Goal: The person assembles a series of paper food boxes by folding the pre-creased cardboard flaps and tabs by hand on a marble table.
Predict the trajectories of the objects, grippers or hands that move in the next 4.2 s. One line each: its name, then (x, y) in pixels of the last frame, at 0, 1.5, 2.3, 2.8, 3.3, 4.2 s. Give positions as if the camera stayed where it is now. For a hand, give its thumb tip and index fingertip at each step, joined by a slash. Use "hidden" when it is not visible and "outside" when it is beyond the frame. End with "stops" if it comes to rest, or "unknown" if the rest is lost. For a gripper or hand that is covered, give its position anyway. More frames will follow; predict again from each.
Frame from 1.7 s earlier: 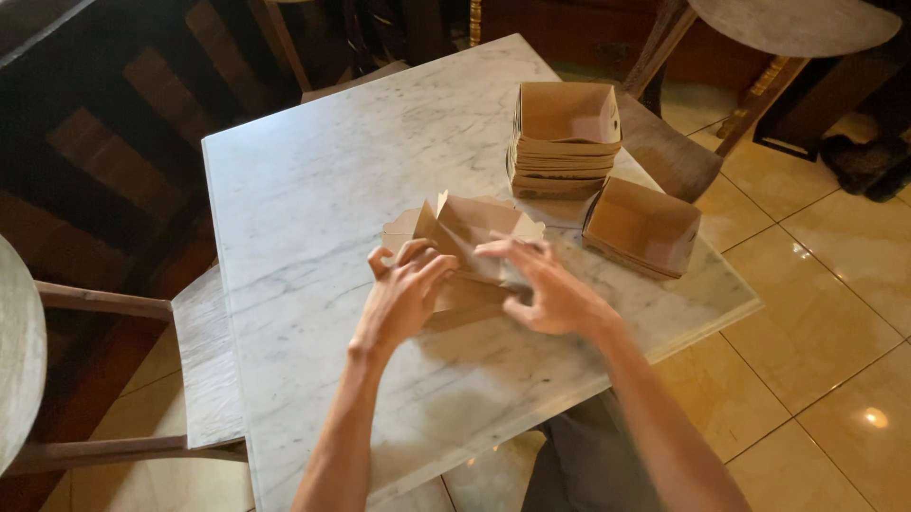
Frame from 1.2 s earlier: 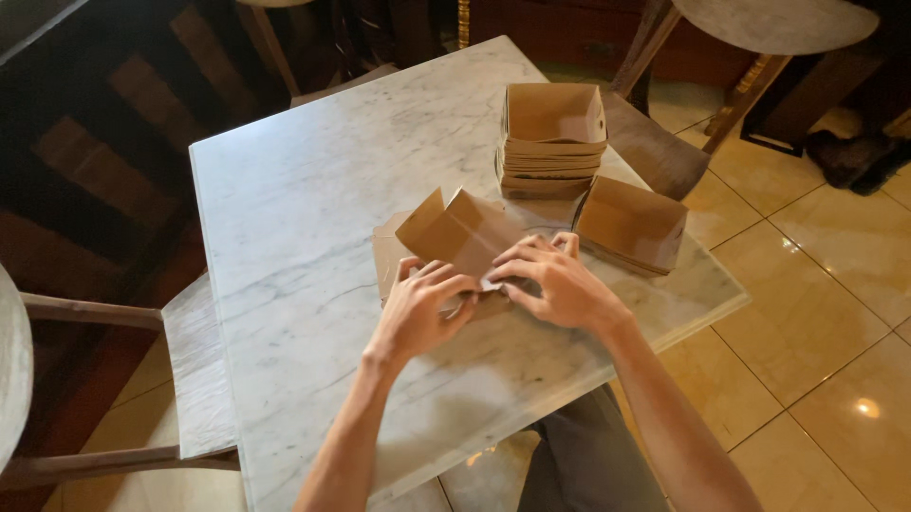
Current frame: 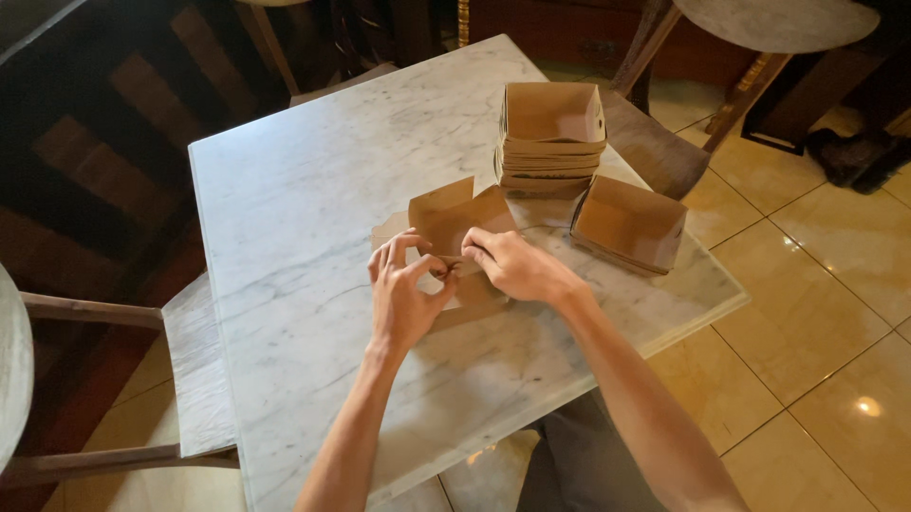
left hand: (452, 278)/(442, 277) (458, 287)/(444, 271) (455, 267)/(457, 264) (459, 265)/(461, 266) (460, 263)/(460, 266) (463, 299)/(459, 295)
right hand: (469, 254)/(466, 263) (465, 266)/(456, 269) (516, 292)/(504, 281) (481, 268)/(492, 255) (483, 274)/(469, 264) (513, 287)/(485, 259)

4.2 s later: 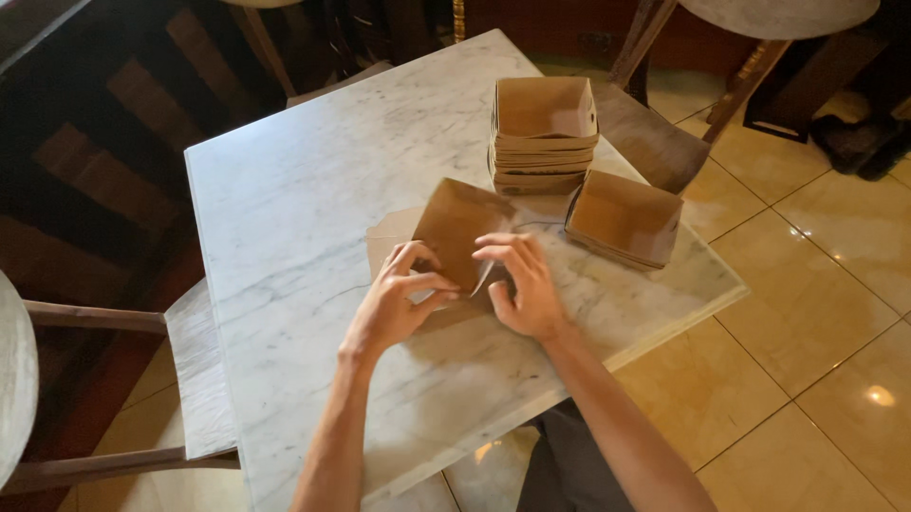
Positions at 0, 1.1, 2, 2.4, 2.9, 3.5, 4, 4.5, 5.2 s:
brown cardboard food box: (458, 235) (446, 246) (454, 231) (453, 225) (449, 225) (456, 226) (453, 231) (469, 247) (625, 210)
left hand: (452, 297)/(448, 293) (447, 321)/(454, 289) (456, 290)/(452, 287) (453, 272)/(445, 264) (447, 273)/(448, 262) (450, 284)/(449, 267) (426, 273)/(430, 254) (444, 302)/(442, 285) (461, 315)/(460, 286)
right hand: (503, 284)/(474, 257) (485, 288)/(479, 275) (474, 267)/(476, 263) (463, 256)/(465, 261) (467, 258)/(465, 260) (460, 274)/(456, 280) (437, 236)/(464, 201) (468, 274)/(467, 217) (634, 248)/(621, 181)

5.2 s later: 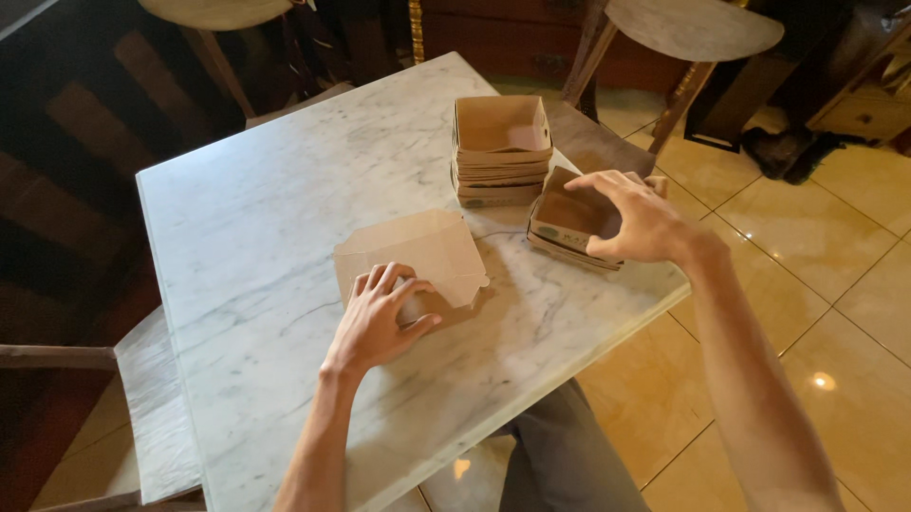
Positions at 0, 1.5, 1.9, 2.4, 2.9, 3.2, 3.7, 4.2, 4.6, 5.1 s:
flat pre-creased cardboard box blank: (411, 262) (411, 262) (411, 262) (411, 262) (411, 262) (411, 262) (411, 262) (400, 277) (401, 272) (404, 266)
left hand: (433, 324)/(430, 296) (436, 323)/(432, 295) (435, 323)/(433, 296) (435, 325)/(432, 296) (433, 327)/(431, 295) (430, 325)/(431, 295) (423, 328)/(421, 293) (424, 340)/(423, 299) (414, 303)/(414, 288) (409, 290)/(407, 281)
right hand: (591, 251)/(575, 189) (592, 235)/(578, 173) (579, 247)/(570, 187) (547, 201)/(550, 176) (536, 240)/(542, 195) (536, 247)/(545, 189) (537, 227)/(560, 175) (456, 330)/(455, 307) (443, 287)/(459, 293) (437, 283)/(436, 246)

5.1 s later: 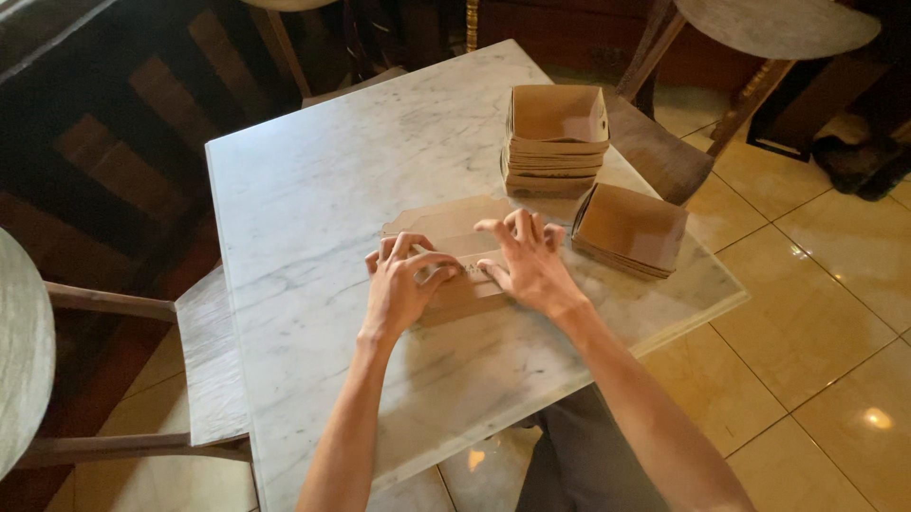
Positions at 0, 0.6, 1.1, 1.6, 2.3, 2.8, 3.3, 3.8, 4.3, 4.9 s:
flat pre-creased cardboard box blank: (460, 246) (459, 245) (460, 245) (478, 247) (481, 253) (480, 243) stops
left hand: (455, 273)/(453, 264) (455, 286)/(452, 263) (452, 283)/(450, 253) (452, 290)/(462, 277) (430, 282)/(439, 283) (439, 298)/(441, 265) (469, 287)/(450, 274) (471, 276)/(451, 277) (469, 275)/(450, 278) (468, 281)/(441, 267)
right hand: (481, 268)/(484, 233) (484, 282)/(483, 274) (512, 272)/(511, 243) (480, 299)/(480, 290) (503, 314)/(499, 292) (493, 274)/(491, 265) (510, 265)/(504, 261) (513, 285)/(515, 287) (514, 290)/(515, 292) (496, 285)/(510, 269)

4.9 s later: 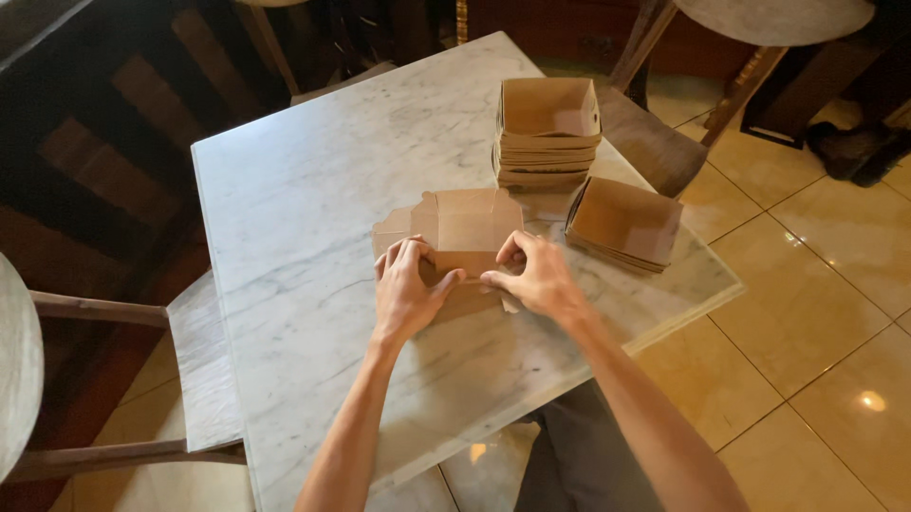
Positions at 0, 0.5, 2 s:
left hand: (462, 279)/(433, 266) (455, 289)/(435, 246) (419, 286)/(421, 275)
right hand: (490, 283)/(504, 266) (468, 277)/(479, 272) (452, 297)/(455, 288)

